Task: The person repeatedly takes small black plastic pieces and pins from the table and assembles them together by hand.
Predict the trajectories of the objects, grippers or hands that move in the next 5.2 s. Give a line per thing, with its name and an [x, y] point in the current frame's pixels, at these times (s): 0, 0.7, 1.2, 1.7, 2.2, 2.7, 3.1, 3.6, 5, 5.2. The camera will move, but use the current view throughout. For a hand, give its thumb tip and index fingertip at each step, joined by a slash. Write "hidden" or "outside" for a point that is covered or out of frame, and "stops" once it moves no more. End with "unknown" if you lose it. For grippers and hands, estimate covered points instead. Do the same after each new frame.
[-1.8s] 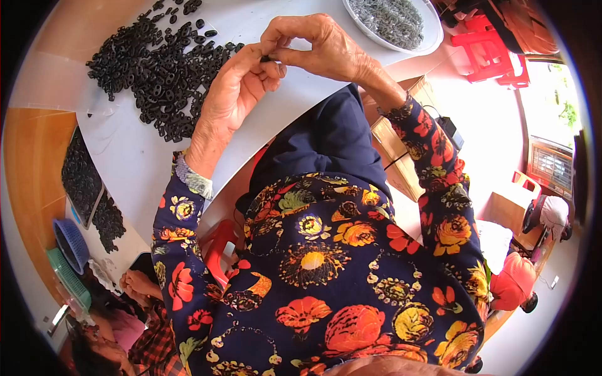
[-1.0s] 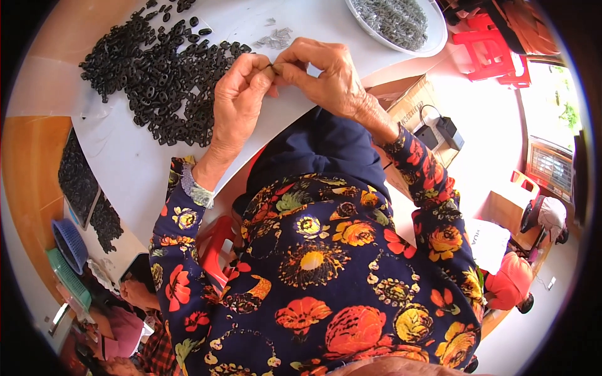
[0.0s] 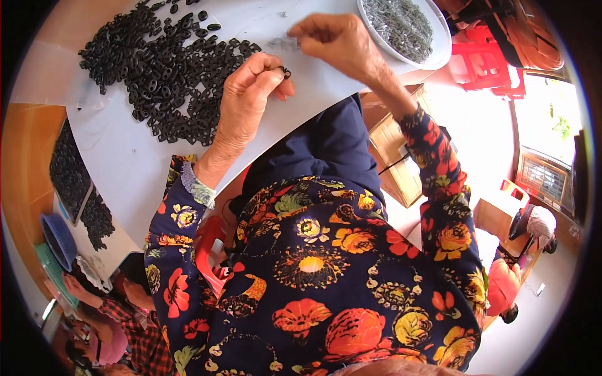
small black plastic insert: [285, 72] [287, 68] [288, 69] [288, 68] [285, 64] [284, 61] [287, 57] [287, 51] [297, 40] [296, 41]
black oval plastic shell: hidden hidden hidden hidden hidden hidden [214, 27] [272, 35] [296, 31] [295, 31]
small metal spring pin: [293, 39] [286, 59] [288, 62] [285, 62] hidden hidden hidden hidden hidden hidden
left hand: [278, 71]/[285, 75] [279, 68]/[285, 69] [280, 70]/[286, 71] [285, 73]/[288, 71] [280, 70]/[285, 67] [278, 63]/[282, 63] [211, 26]/[218, 14] [263, 29]/[274, 35] [291, 20]/[288, 35] [292, 27]/[285, 48]
right hand: [303, 46]/[299, 37] [294, 59]/[286, 42] [294, 57]/[287, 44] [291, 58]/[291, 61] [286, 52]/[287, 58] [287, 56]/[288, 57] [289, 55]/[287, 56] [294, 47]/[288, 36] [307, 40]/[302, 21] [306, 40]/[302, 20]

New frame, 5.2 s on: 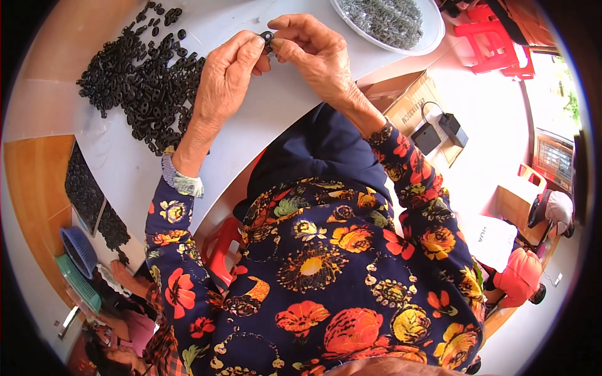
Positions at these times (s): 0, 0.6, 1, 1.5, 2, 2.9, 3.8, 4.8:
black oval plastic shell: [266, 39] [262, 55] [262, 53] [262, 47] [259, 48] [260, 57] [265, 57] hidden
left hand: [260, 36]/[261, 56] [252, 49]/[254, 66] [252, 50]/[249, 64] [254, 48]/[256, 62] [250, 49]/[251, 61] [249, 52]/[246, 64] [255, 57]/[254, 65] [271, 84]/[276, 103]
right hand: [279, 45]/[273, 26] [261, 69]/[257, 44] [262, 68]/[253, 45] [268, 58]/[263, 38] [268, 60]/[268, 39] [257, 75]/[258, 51] [265, 70]/[268, 53] unknown

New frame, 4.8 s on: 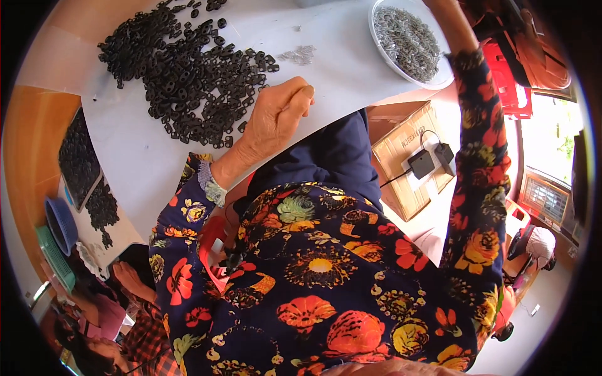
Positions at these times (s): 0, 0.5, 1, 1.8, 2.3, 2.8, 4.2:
small black plastic insert: hidden hidden hidden [263, 58] [275, 45] [287, 63] [296, 77]
left hand: [304, 89]/[303, 106] [313, 90]/[313, 92] [315, 99]/[315, 98] [315, 96]/[316, 97] [296, 76]/[301, 84] [288, 66]/[293, 71] [288, 75]/[293, 81]
right hand: outside [291, 45]/[283, 38] [295, 39]/[291, 36] [270, 55]/[263, 49] [287, 43]/[284, 41] [299, 62]/[299, 58] [312, 59]/[306, 53]

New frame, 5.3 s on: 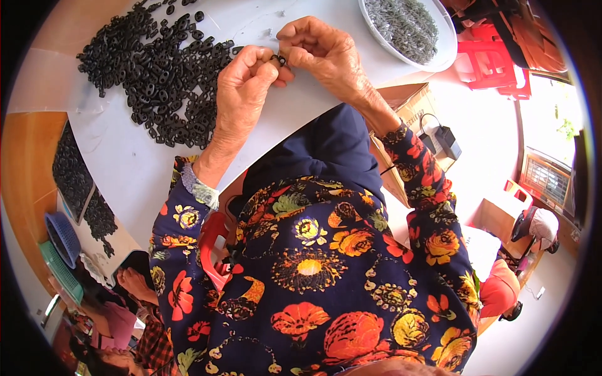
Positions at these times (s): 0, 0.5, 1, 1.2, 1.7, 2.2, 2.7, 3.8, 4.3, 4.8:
black oval plastic shell: hidden hidden hidden hidden hidden hidden hidden [207, 47] [233, 42] [260, 43]
left hand: [274, 63]/[281, 63] [273, 66]/[281, 66] [276, 65]/[281, 66] [275, 63]/[279, 64] [276, 66]/[280, 62] [276, 63]/[281, 58] [277, 61]/[280, 60] [202, 51]/[208, 36] [223, 41]/[236, 37] [248, 39]/[261, 43]
right hand: [288, 51]/[282, 36] [290, 51]/[281, 36] [288, 56]/[280, 39] [285, 53]/[279, 46] [282, 45]/[283, 49] [280, 49]/[282, 51] [283, 50]/[282, 52] [283, 53]/[281, 52] [285, 51]/[277, 45] [281, 51]/[274, 37]

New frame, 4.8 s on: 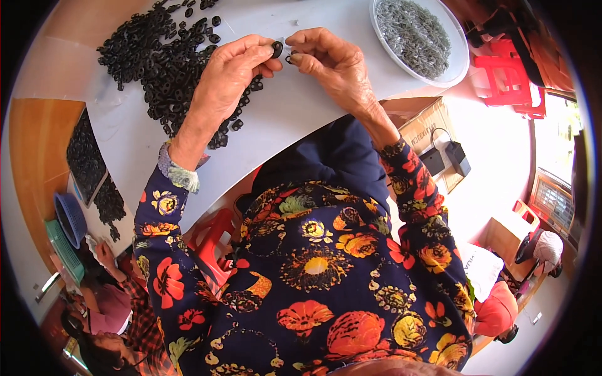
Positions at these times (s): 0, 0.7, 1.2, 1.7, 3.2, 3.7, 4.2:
black oval plastic shell: [277, 49] [295, 41] [290, 42] [296, 43] [298, 56] [299, 54] hidden
left hand: [266, 44]/[278, 49] [288, 37]/[283, 52] [283, 39]/[282, 54] [290, 40]/[287, 53] [295, 47]/[291, 61] [294, 42]/[291, 57] [292, 70]/[291, 94]
right hand: [297, 57]/[290, 43] [302, 53]/[296, 32] [304, 55]/[297, 34] [306, 52]/[298, 33] [291, 68]/[299, 53] [289, 65]/[298, 53] outside

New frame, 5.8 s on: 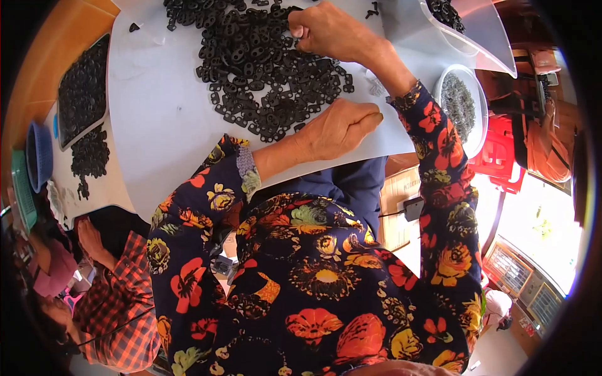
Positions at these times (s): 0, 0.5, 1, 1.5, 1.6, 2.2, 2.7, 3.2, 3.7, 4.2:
small black plastic insert: hidden [351, 58] [365, 87] [359, 91] [358, 96] [363, 104] [361, 103] stops
left hand: [377, 118]/[360, 125] [358, 92]/[359, 109] [356, 79]/[360, 95] [360, 95]/[360, 100] [359, 98]/[359, 103] [359, 105]/[360, 109] stops
right hand: [299, 40]/[297, 31] [357, 61]/[350, 50] [372, 93]/[368, 84] [367, 95]/[366, 93] [372, 93]/[369, 93] [365, 58]/[367, 57] [379, 54]/[376, 49] [381, 59]/[381, 57] [385, 57]/[385, 51] [384, 53]/[382, 50]

